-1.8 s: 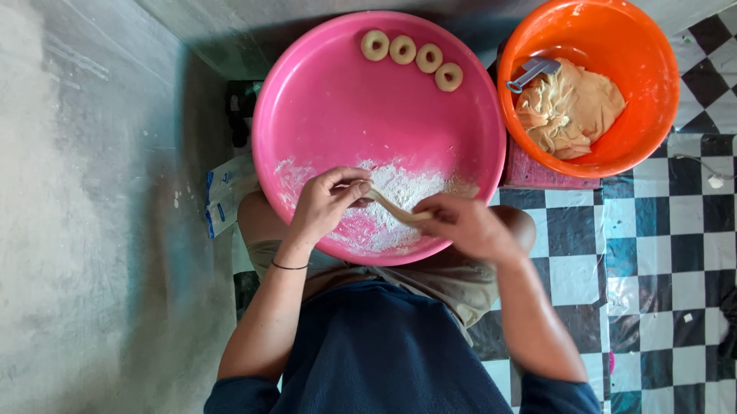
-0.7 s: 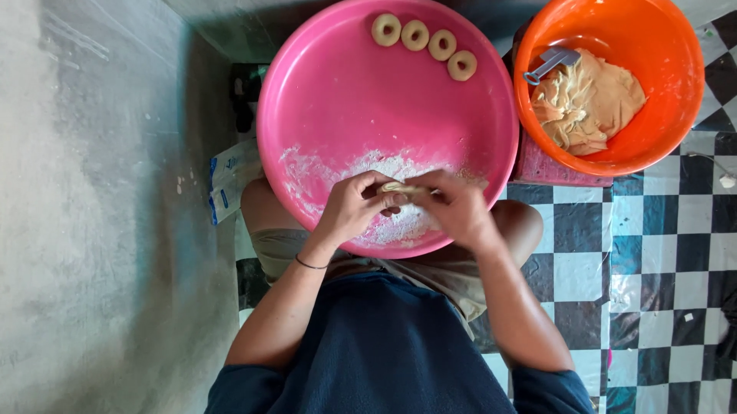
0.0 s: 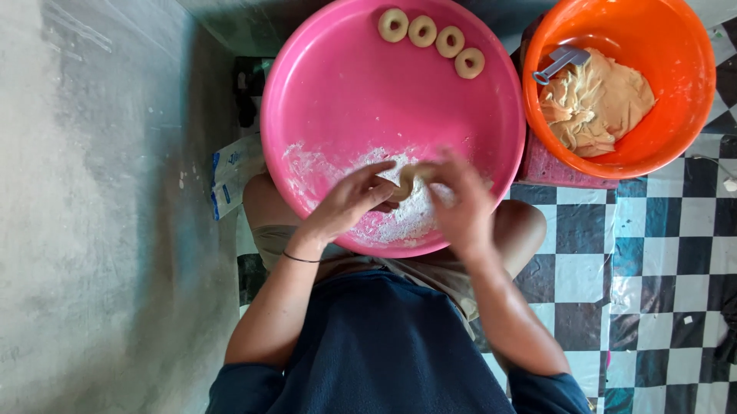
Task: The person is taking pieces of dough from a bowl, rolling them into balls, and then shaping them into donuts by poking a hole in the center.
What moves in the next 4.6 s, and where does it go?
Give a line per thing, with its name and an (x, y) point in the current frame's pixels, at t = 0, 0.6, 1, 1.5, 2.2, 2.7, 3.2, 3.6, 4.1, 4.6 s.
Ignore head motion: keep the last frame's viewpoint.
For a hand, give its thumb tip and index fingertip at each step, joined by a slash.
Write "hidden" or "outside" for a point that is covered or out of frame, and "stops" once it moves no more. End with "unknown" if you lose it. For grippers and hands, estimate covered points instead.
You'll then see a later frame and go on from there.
small piece of dough: (408, 178) hidden hidden hidden (409, 196) (384, 214) (388, 215) (390, 215) (379, 207) (366, 198)
left hand: (392, 186)/(396, 165) (385, 150)/(395, 144) (359, 137)/(413, 117) (357, 148)/(410, 125) (366, 151)/(424, 138) (352, 138)/(408, 121) (354, 144)/(411, 128) (365, 143)/(417, 131) (364, 162)/(411, 152) (310, 142)/(358, 118)
right hand: (424, 183)/(436, 151) (374, 214)/(379, 173) (340, 228)/(368, 150) (369, 218)/(397, 147) (378, 216)/(410, 147) (367, 223)/(375, 174) (375, 209)/(384, 162) (369, 223)/(389, 175) (379, 192)/(394, 143) (356, 204)/(358, 153)

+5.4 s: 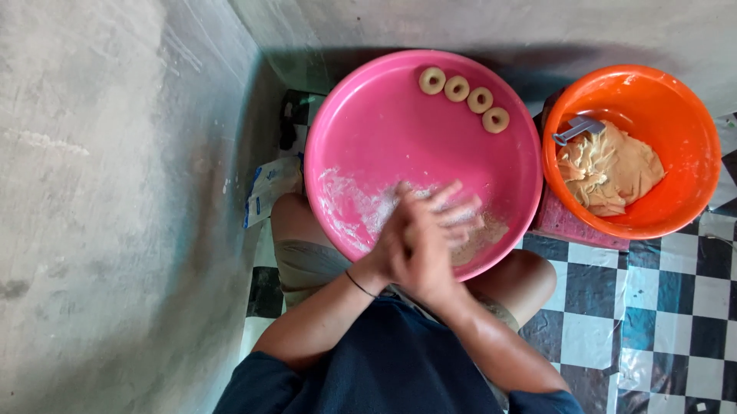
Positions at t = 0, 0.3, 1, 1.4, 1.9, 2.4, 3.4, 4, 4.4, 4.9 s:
small piece of dough: hidden hidden hidden (346, 223) (361, 220) (378, 218) hidden hidden (355, 221) (346, 241)
left hand: (398, 178)/(450, 175) (390, 180)/(444, 174) (309, 181)/(321, 178) (285, 179)/(335, 150) (299, 187)/(358, 157) (335, 169)/(392, 151) (331, 171)/(380, 152) (315, 180)/(374, 153) (308, 171)/(357, 146) (311, 185)/(371, 152)
right hand: (382, 234)/(403, 191) (396, 232)/(406, 183) (326, 243)/(328, 199) (324, 232)/(334, 192) (320, 250)/(322, 217) (336, 228)/(365, 162) (333, 233)/(332, 197) (334, 226)/(339, 184) (334, 227)/(342, 180) (335, 230)/(350, 175)

